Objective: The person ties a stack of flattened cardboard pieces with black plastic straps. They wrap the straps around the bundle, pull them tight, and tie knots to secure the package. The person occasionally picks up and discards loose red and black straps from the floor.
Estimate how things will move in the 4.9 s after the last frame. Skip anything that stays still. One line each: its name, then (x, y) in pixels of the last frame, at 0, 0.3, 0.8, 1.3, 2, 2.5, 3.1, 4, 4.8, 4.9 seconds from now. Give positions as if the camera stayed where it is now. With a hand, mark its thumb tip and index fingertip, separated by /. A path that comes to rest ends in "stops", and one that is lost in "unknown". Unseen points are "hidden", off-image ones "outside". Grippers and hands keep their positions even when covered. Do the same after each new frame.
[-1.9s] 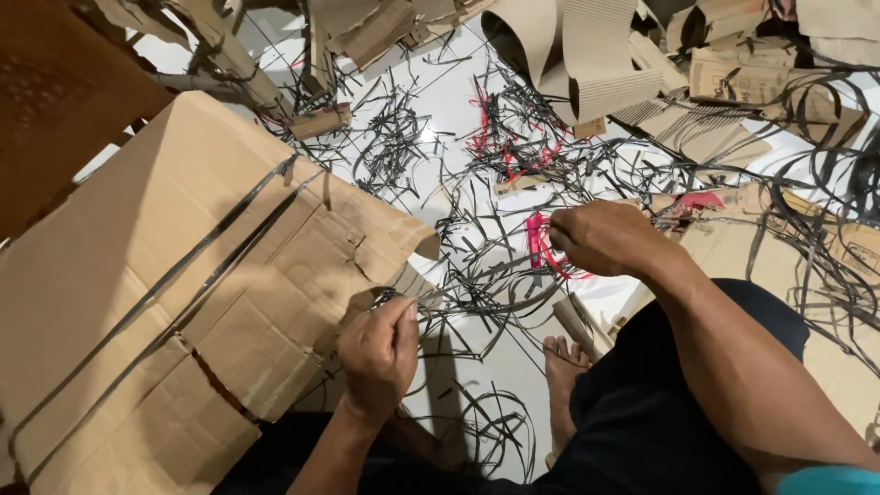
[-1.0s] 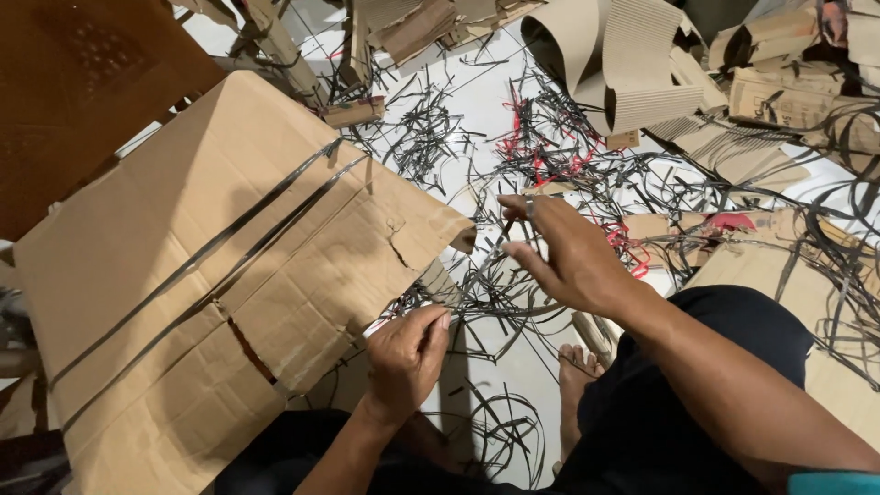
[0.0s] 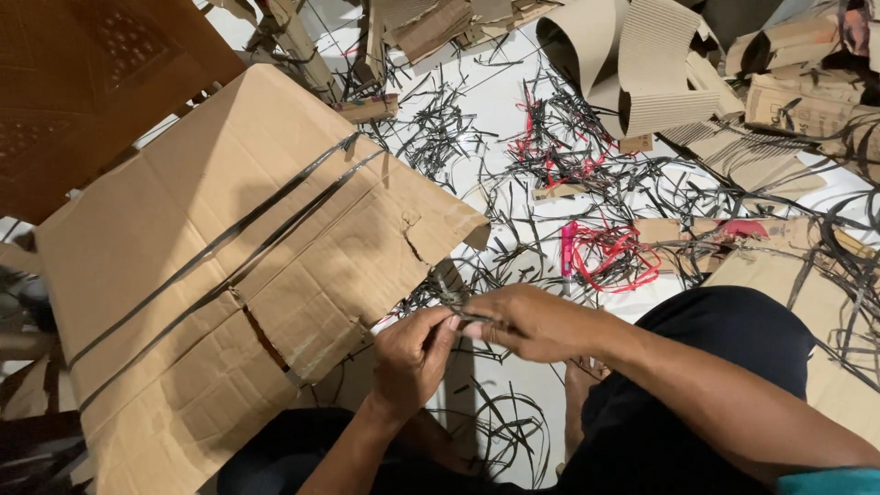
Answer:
black plastic strap: (465, 316) (471, 284) (414, 249) (601, 190) (745, 227) (657, 248) (730, 227) hidden hidden hidden
long black plastic strap: hidden hidden hidden hidden hidden hidden hidden (775, 243) (623, 198) (560, 232)
left hand: (452, 320)/(454, 315) (442, 318)/(443, 311) (289, 326)/(300, 330) (431, 332)/(430, 305) (550, 291)/(545, 282) (641, 280)/(634, 259) (563, 280)/(553, 262) (567, 281)/(560, 279) (529, 218)/(514, 185) (533, 232)/(532, 180)
right hand: (471, 336)/(474, 340) (503, 255)/(497, 280) (537, 192)/(544, 211) (622, 189)/(611, 197) (798, 215)/(768, 204) (672, 235)/(645, 237) (807, 181)/(805, 177) (723, 244)/(723, 250) (573, 147)/(572, 174) (531, 191)/(537, 215)

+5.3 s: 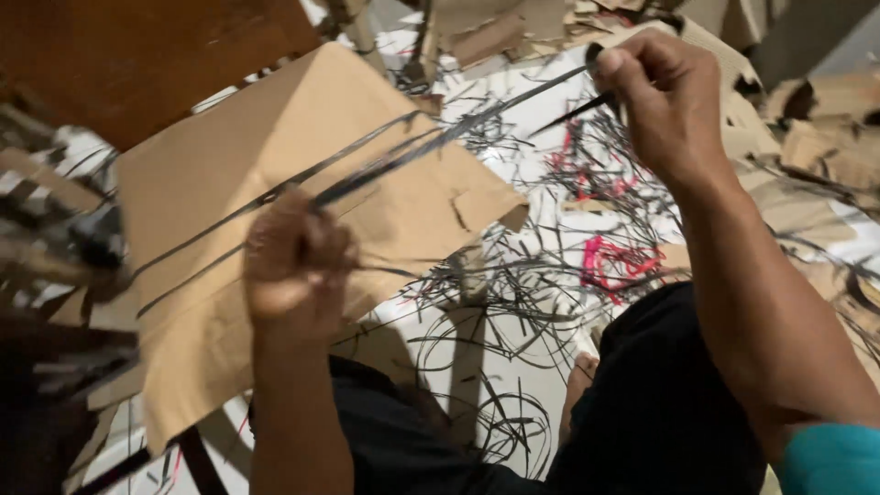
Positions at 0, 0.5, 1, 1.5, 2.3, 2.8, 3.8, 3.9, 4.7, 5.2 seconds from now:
long black plastic strap: (447, 138) (292, 189) (182, 267) (191, 219) (308, 165) (461, 236) (316, 175) (298, 186) (322, 275) (291, 210)
left hand: (314, 219)/(309, 207) outside (63, 237)/(103, 197) (52, 235)/(96, 218) (334, 228)/(331, 221) (394, 316)/(408, 312) (166, 279)/(169, 242) (1, 284)/(32, 284) (388, 251)/(394, 247) (166, 302)/(174, 305)
right hand: (601, 52)/(601, 77) (534, 40)/(555, 89) (370, 270)/(332, 275) (274, 315)/(291, 336) (365, 174)/(372, 192) (486, 81)/(477, 92) (473, 144)/(477, 162) (493, 123)/(496, 148) (389, 233)/(398, 246) (434, 128)/(438, 143)

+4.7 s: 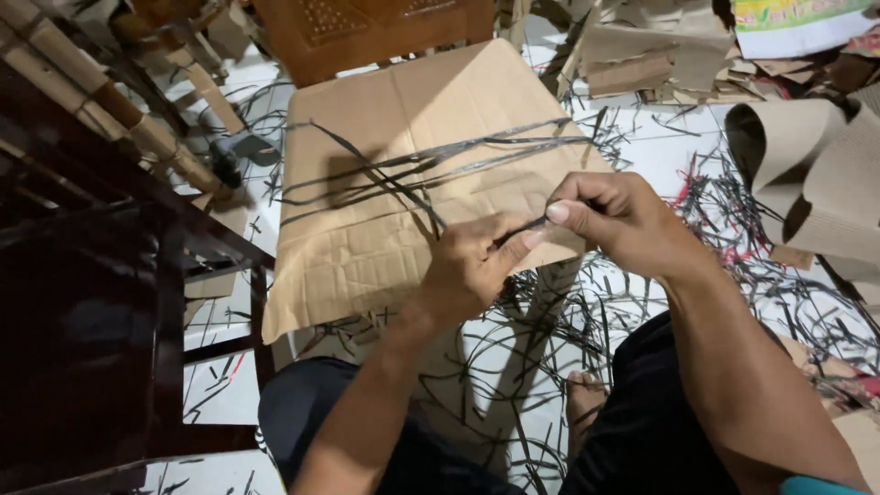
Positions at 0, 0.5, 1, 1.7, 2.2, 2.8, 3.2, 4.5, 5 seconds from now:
wooden chair with cardboard-wrapped seat: (419, 158) (419, 158) (419, 158) (432, 161) (494, 147) (526, 147) stops
long black plastic strap: (474, 234) (460, 170) (426, 180) (452, 160) (515, 132) (551, 126) (513, 210) (550, 185) (538, 194)
left hand: (545, 230)/(548, 229) (339, 216)/(341, 221) (335, 224)/(342, 222) (293, 213)/(286, 236) (415, 250)/(411, 263) (477, 257)/(486, 275) (426, 227)/(442, 249) (304, 267)/(316, 271) (285, 254)/(286, 242)
right hand: (550, 215)/(551, 230) (611, 134)/(608, 149) (639, 128)/(647, 109) (472, 258)/(469, 211) (603, 154)/(589, 132) (648, 133)/(655, 90) (547, 210)/(549, 215) (840, 109)/(799, 126) (829, 131)/(817, 141)

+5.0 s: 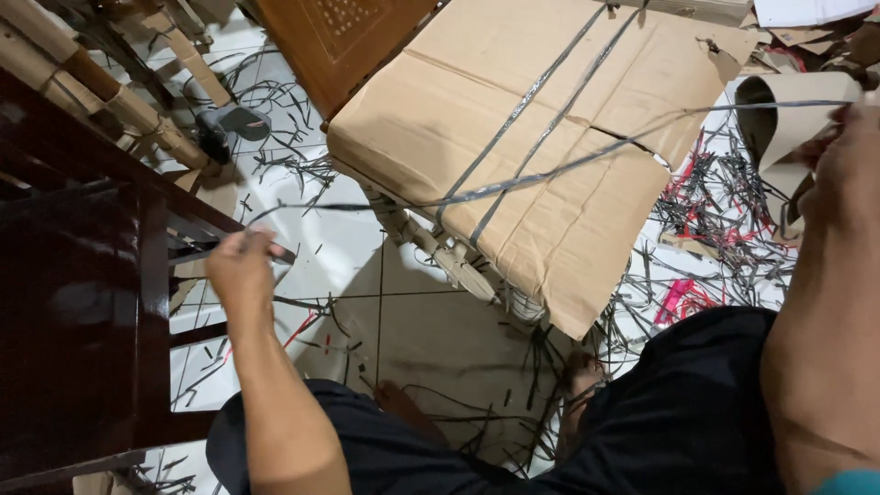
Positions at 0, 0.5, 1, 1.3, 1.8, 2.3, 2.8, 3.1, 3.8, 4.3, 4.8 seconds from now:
long black plastic strap: (536, 176) (554, 171) (611, 138) (535, 229) (509, 224) (513, 226) (566, 220) (574, 228) (549, 250) (573, 262) (595, 239)
left hand: (269, 239)/(271, 227) (368, 255)/(370, 264) (426, 223)/(415, 176) (510, 260)/(517, 258) (458, 243)/(441, 225) (463, 246)/(442, 244) (471, 258)/(480, 263) (485, 258)/(485, 273) (525, 265)/(526, 257) (516, 282)/(519, 264) (489, 276)/(498, 264)
right hand: (850, 109)/(835, 120) (721, 157)/(715, 175) (669, 162)/(651, 169) (562, 233)/(565, 237) (570, 226)/(574, 235) (576, 231)/(576, 239) (669, 189)/(666, 201) (679, 217)/(669, 223) (572, 266)/(560, 248) (655, 230)/(654, 254) (702, 186)/(720, 227)

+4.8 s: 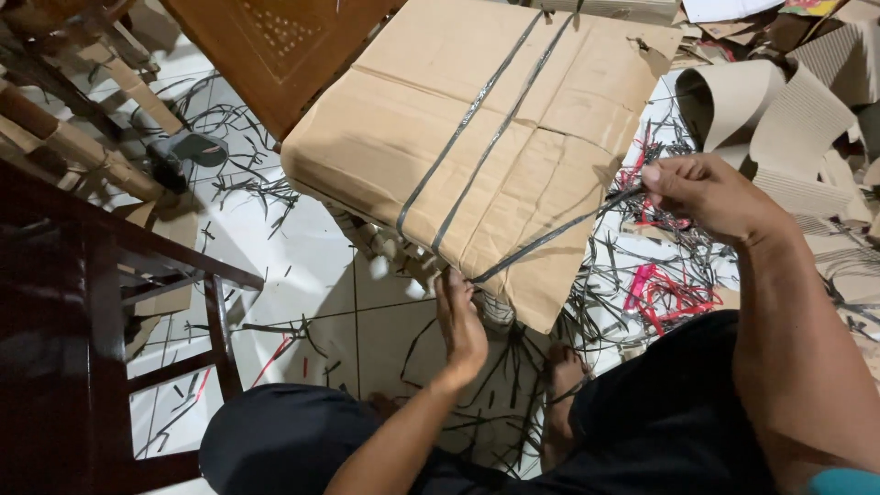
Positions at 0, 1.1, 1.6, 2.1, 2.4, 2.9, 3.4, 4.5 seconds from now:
wooden chair with cardboard-wrapped seat: (474, 124) (421, 137) (395, 141) stops
long black plastic strap: (550, 234) (425, 253) (350, 256) (395, 184) (460, 167) (529, 182) (481, 175) (501, 172)
left hand: (454, 280)/(463, 267) (357, 289)/(380, 289) (448, 307)/(413, 291) (501, 295)/(509, 301) (506, 276)/(513, 278) (545, 262)/(553, 264) (517, 223)/(537, 222) (587, 248)/(592, 236)
right hand: (640, 175)/(660, 211) (499, 220)/(512, 249) (427, 235)/(438, 266) (517, 157)/(509, 153) (694, 60)/(673, 75) (827, 75)/(812, 79) (683, 141)/(686, 153) (591, 140)/(587, 129)

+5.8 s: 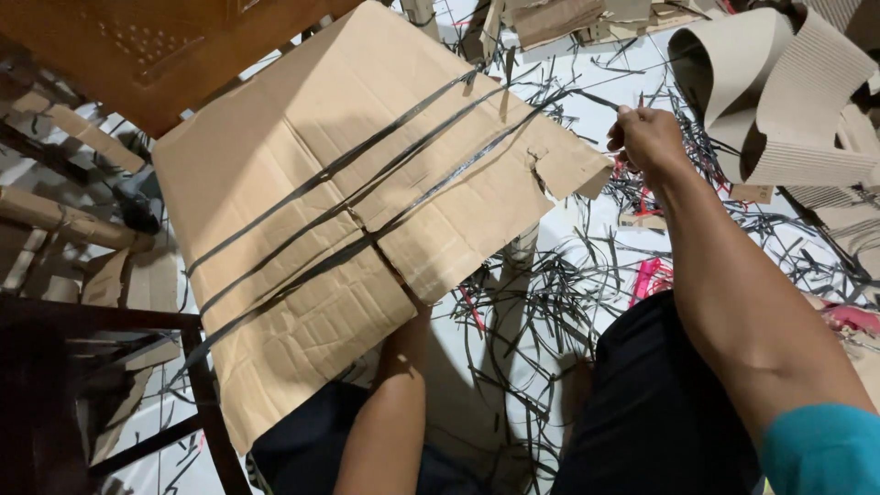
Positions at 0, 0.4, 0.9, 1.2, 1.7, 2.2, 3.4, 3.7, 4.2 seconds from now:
long black plastic strap: (433, 193) (427, 189) (418, 218) (411, 229) (428, 200) (463, 197) (378, 175) (361, 175) (376, 249)
left hand: (441, 303)/(417, 288) (452, 292)/(433, 278) (494, 269)/(479, 257) (508, 256)/(494, 245) (554, 360)/(563, 348) (222, 337)/(210, 310) (130, 286)/(141, 284) (167, 278)/(173, 283) (134, 284)/(142, 288)
right hand: (624, 109)/(611, 135) (595, 139)/(592, 151) (574, 145)/(558, 146) (566, 128)/(547, 130) (695, 45)/(689, 37) (770, 33)/(761, 8) (588, 78)/(570, 83) (555, 105)/(543, 121) (553, 203)/(549, 207)

